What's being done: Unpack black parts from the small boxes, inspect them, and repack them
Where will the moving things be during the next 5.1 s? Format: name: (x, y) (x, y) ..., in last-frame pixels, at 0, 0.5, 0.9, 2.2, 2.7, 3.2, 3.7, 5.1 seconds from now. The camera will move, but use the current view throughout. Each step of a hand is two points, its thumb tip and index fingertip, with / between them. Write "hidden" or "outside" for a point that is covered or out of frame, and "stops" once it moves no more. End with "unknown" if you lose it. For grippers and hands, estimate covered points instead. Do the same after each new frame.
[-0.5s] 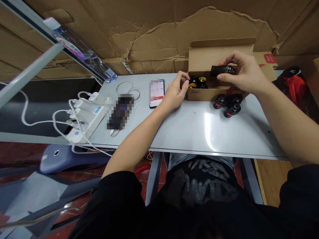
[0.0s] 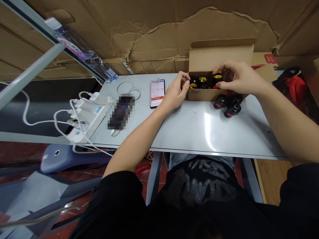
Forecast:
black cylindrical part with red tab and yellow end: (218, 79) (213, 86) (212, 87) hidden (214, 86) stops
black cylindrical part with red tab and yellow end: (220, 102) (220, 102) (220, 102) (218, 81) (224, 70) stops
right hand: (215, 89)/(213, 77) (210, 91)/(211, 83) (211, 88)/(210, 85) (212, 87)/(216, 73) (214, 76)/(228, 63) (215, 81)/(227, 64) (215, 75)/(229, 62) (215, 83)/(225, 66)

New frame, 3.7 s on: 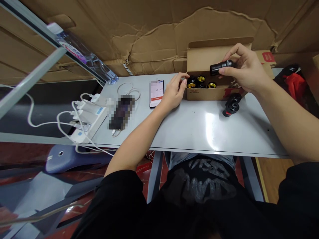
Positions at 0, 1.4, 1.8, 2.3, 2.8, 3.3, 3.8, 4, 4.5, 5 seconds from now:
right hand: (212, 75)/(227, 61) (213, 82)/(223, 65) (216, 80)/(224, 64) (216, 80)/(227, 64) (216, 75)/(223, 60) (217, 74)/(224, 61) (214, 77)/(224, 62) (215, 77)/(221, 62) (218, 75)/(225, 60) (217, 71)/(225, 57)

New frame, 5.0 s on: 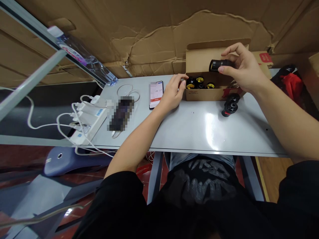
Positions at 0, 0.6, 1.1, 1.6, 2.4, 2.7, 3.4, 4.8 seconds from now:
black cylindrical part with red tab and yellow end: (221, 65) (215, 74) (212, 79) (211, 81) (201, 72) (206, 75) (211, 79) (210, 80)
left hand: (185, 81)/(188, 79) (184, 82)/(189, 79) (185, 82)/(189, 80) (186, 82)/(189, 79) (186, 77)/(194, 75) (188, 80)/(195, 73) (190, 84)/(191, 82) (188, 83)/(188, 81)
right hand: (216, 72)/(223, 58) (209, 81)/(211, 75) (210, 79)/(210, 82) (215, 79)/(219, 85) (202, 73)/(212, 70) (203, 91)/(196, 64) (219, 84)/(209, 78) unknown

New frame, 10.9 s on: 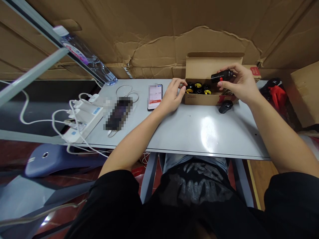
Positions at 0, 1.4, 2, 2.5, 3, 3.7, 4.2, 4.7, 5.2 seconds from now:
black cylindrical part with red tab: (222, 76) (223, 76) (223, 82) (218, 89) (217, 91) stops
black cylindrical part with red tab: (226, 107) (226, 107) (226, 107) (226, 107) (226, 107) (226, 107) (212, 115) (228, 85) (230, 78)
right hand: (215, 86)/(220, 72) (218, 78)/(219, 71) (215, 82)/(217, 80) (214, 87)/(211, 89) (214, 86)/(213, 86) (223, 90)/(226, 92) (214, 118)/(209, 118) (218, 91)/(226, 83) (219, 86)/(223, 73)

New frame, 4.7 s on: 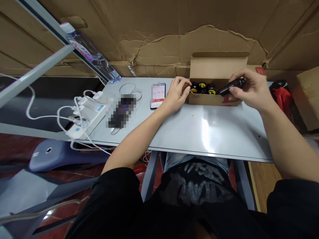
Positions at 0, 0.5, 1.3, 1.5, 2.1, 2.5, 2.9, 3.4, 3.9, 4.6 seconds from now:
black cylindrical part with red tab: (232, 86) (234, 79) (232, 79) (235, 77) (233, 79) (233, 79) (233, 81) (233, 81) (232, 81) (233, 78)
left hand: (189, 88)/(190, 86) (189, 88)/(189, 87) (188, 88)/(188, 87) (188, 88)/(188, 87) (188, 88)/(189, 87) (188, 88)/(189, 86) (189, 87)/(189, 85) (191, 91)/(187, 81) (192, 91)/(186, 78) (191, 92)/(186, 77)
right hand: (222, 92)/(230, 84) (224, 87)/(228, 74) (224, 86)/(228, 72) (226, 84)/(229, 74) (222, 89)/(229, 78) (224, 84)/(229, 77) (222, 89)/(229, 77) (223, 85)/(230, 79) (221, 88)/(229, 77) (223, 85)/(234, 77)

